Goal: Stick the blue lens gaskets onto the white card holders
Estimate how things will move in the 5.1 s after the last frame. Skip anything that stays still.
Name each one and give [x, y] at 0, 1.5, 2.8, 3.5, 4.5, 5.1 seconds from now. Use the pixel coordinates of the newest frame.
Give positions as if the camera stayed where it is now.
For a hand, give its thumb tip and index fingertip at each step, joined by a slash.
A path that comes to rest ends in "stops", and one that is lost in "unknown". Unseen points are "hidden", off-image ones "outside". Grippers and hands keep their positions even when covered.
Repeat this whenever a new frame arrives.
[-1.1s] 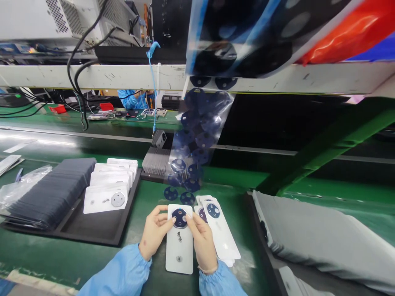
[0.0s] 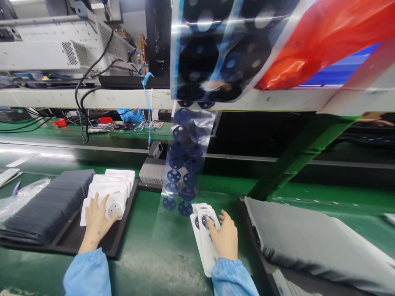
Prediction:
white card holder: [209, 243] [217, 237] stops
white card holder: [102, 210] [148, 242] [152, 243] [150, 238] [172, 241] [174, 240]
blue lens gasket: hidden [173, 223] [176, 225] [181, 230] [174, 223] [174, 220]
left hand: [116, 210]/[108, 196] [154, 212]/[154, 217] [157, 215]/[159, 217] [151, 208]/[150, 209] [166, 218]/[164, 217] [169, 222]/[166, 216]
right hand: [210, 214]/[219, 210] [172, 227]/[171, 213] [174, 226]/[171, 222] [182, 231]/[180, 228] [180, 220]/[186, 215] [176, 222]/[183, 220]

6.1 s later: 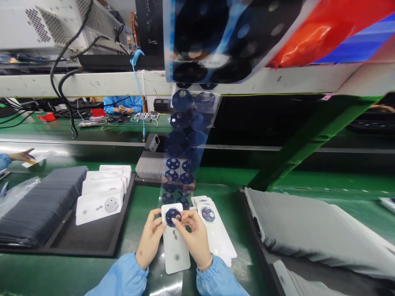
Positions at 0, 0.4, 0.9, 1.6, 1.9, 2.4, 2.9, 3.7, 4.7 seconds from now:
left hand: [168, 219]/[164, 213] [168, 219]/[165, 213] [168, 220]/[165, 213] [170, 220]/[166, 213] [171, 220]/[166, 213] [170, 220]/[166, 213] [170, 220]/[166, 213] [173, 223]/[166, 223] [171, 220]/[167, 222]

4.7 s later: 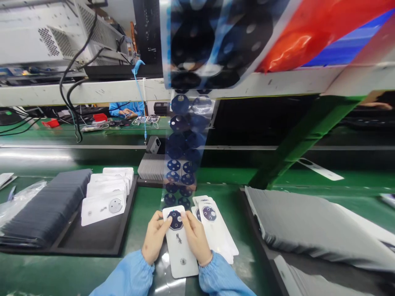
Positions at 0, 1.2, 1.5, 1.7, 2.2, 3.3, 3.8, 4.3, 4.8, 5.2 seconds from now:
white card holder: [180, 241] [184, 243] [174, 234] [175, 230] [175, 223] [224, 228] stops
white card holder: [102, 208] [102, 208] [102, 208] [102, 208] [102, 208] [106, 207] [100, 227] [70, 286] outside outside
blue lens gasket: [175, 220] [179, 222] [170, 214] [170, 214] [171, 211] [215, 210] stops
clear film strip of blue gaskets: [185, 156] [185, 156] [185, 156] [185, 156] [185, 156] [182, 167] [180, 173] [183, 182] [181, 179] [182, 183]
left hand: [174, 217]/[170, 220] [177, 223]/[177, 220] [172, 218]/[168, 214] [175, 221]/[167, 213] [171, 217]/[172, 209] [104, 191]/[100, 190] [106, 193]/[106, 184] [90, 238]/[93, 225] [84, 252]/[92, 239] [91, 268]/[99, 252]
right hand: [181, 214]/[180, 222] [181, 214]/[177, 214] [178, 218]/[181, 204] [181, 216]/[178, 204] [174, 224]/[185, 201] [183, 218]/[182, 205] [181, 223]/[176, 218] [162, 246]/[166, 240] outside outside

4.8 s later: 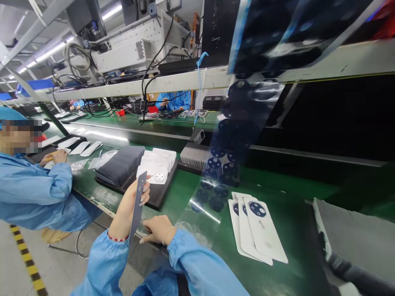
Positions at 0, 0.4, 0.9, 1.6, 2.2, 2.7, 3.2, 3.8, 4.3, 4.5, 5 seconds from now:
white card holder: [137, 210] [139, 219] [173, 201] [182, 203] [181, 202] [181, 203] [187, 204] [190, 218] [205, 207] stops
blue lens gasket: hidden hidden hidden [206, 200] [200, 197] [203, 197] [215, 197] [214, 193] [208, 194] stops
clear film strip of blue gaskets: [224, 160] [224, 163] [228, 152] [233, 145] [230, 146] [229, 144] [232, 141] stops
left hand: [147, 182]/[151, 178] [150, 192]/[154, 187] [189, 185]/[189, 190] [203, 191]/[199, 197] [202, 187]/[197, 195] [202, 187]/[197, 196] [191, 180]/[190, 184] [203, 205]/[203, 200] [201, 187]/[200, 189] [202, 189]/[203, 190] [203, 189]/[204, 190]
right hand: [139, 243]/[149, 232] [141, 237]/[149, 234] [210, 188]/[211, 194] [203, 204]/[203, 196] [205, 201]/[200, 201] [204, 200]/[198, 202] [217, 193]/[222, 194] [217, 190]/[221, 189] [212, 192]/[216, 196] [211, 192]/[214, 197] [209, 193]/[212, 197]

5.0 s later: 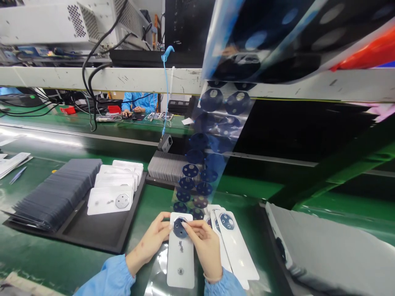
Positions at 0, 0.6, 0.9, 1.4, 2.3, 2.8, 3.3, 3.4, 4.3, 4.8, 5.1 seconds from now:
white card holder: [181, 250] [178, 253] [177, 253] [178, 254] [181, 252] [181, 251] [178, 252] [178, 252] [184, 251] [184, 256] [193, 245]
left hand: [177, 223]/[177, 219] [176, 223]/[177, 219] [176, 224]/[175, 219] [176, 224]/[176, 219] [177, 225]/[176, 219] [178, 224]/[177, 219] [176, 225]/[175, 220] [177, 224]/[174, 219] [178, 226]/[174, 218] [179, 227]/[177, 215] [187, 248]/[185, 221]
right hand: [184, 224]/[187, 226] [183, 224]/[186, 226] [183, 224]/[186, 227] [183, 224]/[186, 226] [184, 222]/[187, 224] [186, 222]/[188, 224] [183, 224]/[187, 227] [183, 224]/[186, 227] [183, 225]/[190, 216] [184, 227]/[184, 232] [189, 225]/[189, 229]

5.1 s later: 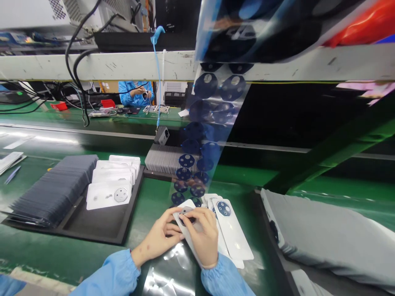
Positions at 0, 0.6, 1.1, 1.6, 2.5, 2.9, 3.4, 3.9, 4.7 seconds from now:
white card holder: [191, 233] [181, 243] [182, 237] [181, 242] [177, 244] [179, 245] [180, 243] [181, 240] [180, 244]
blue lens gasket: [185, 217] [175, 222] [183, 224] [179, 222] [178, 223] [178, 222] stops
left hand: [185, 235]/[182, 211] [181, 231]/[182, 214] [181, 228]/[175, 207] [176, 233]/[181, 211] [174, 235]/[183, 213] [175, 233]/[182, 211] [174, 222]/[180, 208] [177, 226]/[178, 205] [176, 221]/[174, 205]
right hand: [186, 214]/[187, 218] [179, 221]/[177, 225] [184, 218]/[187, 218] [179, 222]/[181, 217] [179, 222]/[180, 218] [179, 222]/[180, 219] [181, 220]/[180, 217] [179, 220]/[194, 202] [179, 226]/[181, 201]

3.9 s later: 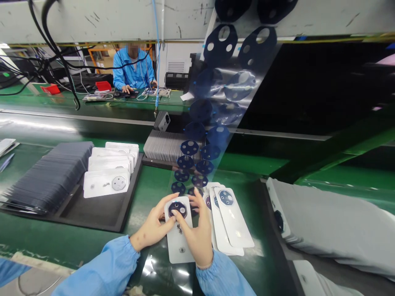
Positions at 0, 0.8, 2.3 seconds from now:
white card holder: [180, 230] [180, 235] [218, 223]
white card holder: [106, 183] [106, 183] [98, 174]
blue lens gasket: [178, 210] [176, 210] [215, 204]
left hand: [177, 216]/[178, 195] [175, 212]/[173, 195] [97, 173]/[93, 170]
right hand: [179, 210]/[195, 191] [179, 216]/[181, 191] [209, 199]/[217, 184]

